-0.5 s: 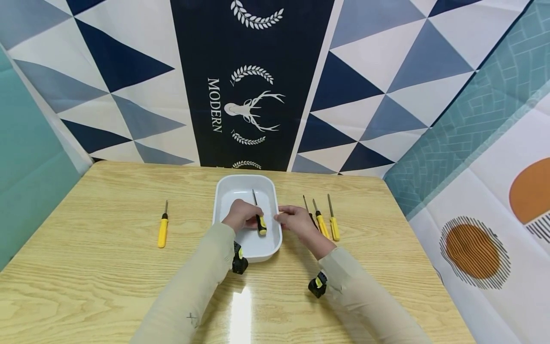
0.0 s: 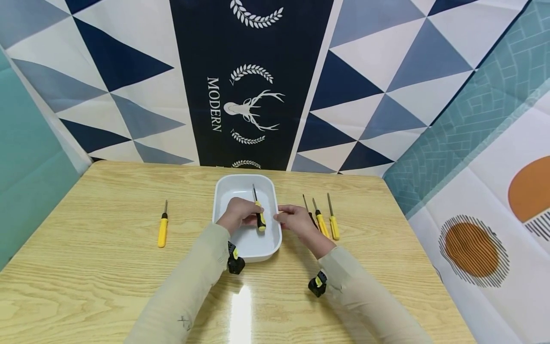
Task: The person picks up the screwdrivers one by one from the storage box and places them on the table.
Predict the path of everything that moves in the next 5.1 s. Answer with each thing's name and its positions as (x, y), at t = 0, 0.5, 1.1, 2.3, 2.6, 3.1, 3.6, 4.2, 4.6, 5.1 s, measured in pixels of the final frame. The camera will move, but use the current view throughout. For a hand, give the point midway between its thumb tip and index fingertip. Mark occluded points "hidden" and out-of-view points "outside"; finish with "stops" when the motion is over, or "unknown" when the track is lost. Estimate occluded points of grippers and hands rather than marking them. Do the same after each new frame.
black and yellow screwdriver: (259, 210) (258, 208) (260, 206) (255, 204) (251, 205) (243, 203) (226, 202) (205, 203) (198, 204) (187, 204)
left hand: (269, 210) (268, 209) (270, 206) (266, 204) (262, 204) (254, 203) (237, 201) (216, 202) (208, 202) (198, 202)

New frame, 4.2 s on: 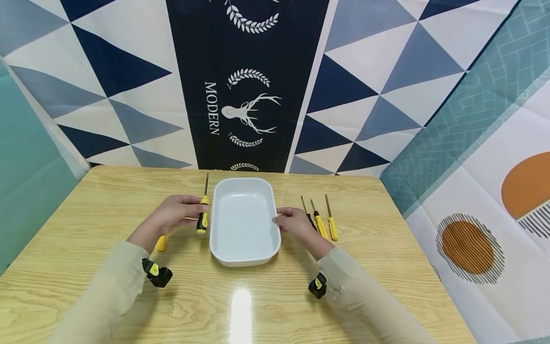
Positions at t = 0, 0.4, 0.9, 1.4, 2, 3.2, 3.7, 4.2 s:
black and yellow screwdriver: (204, 205) (197, 207) (186, 207) (171, 210) (149, 215) (143, 223) stops
left hand: (214, 204) (207, 205) (197, 205) (182, 207) (159, 212) (152, 221) stops

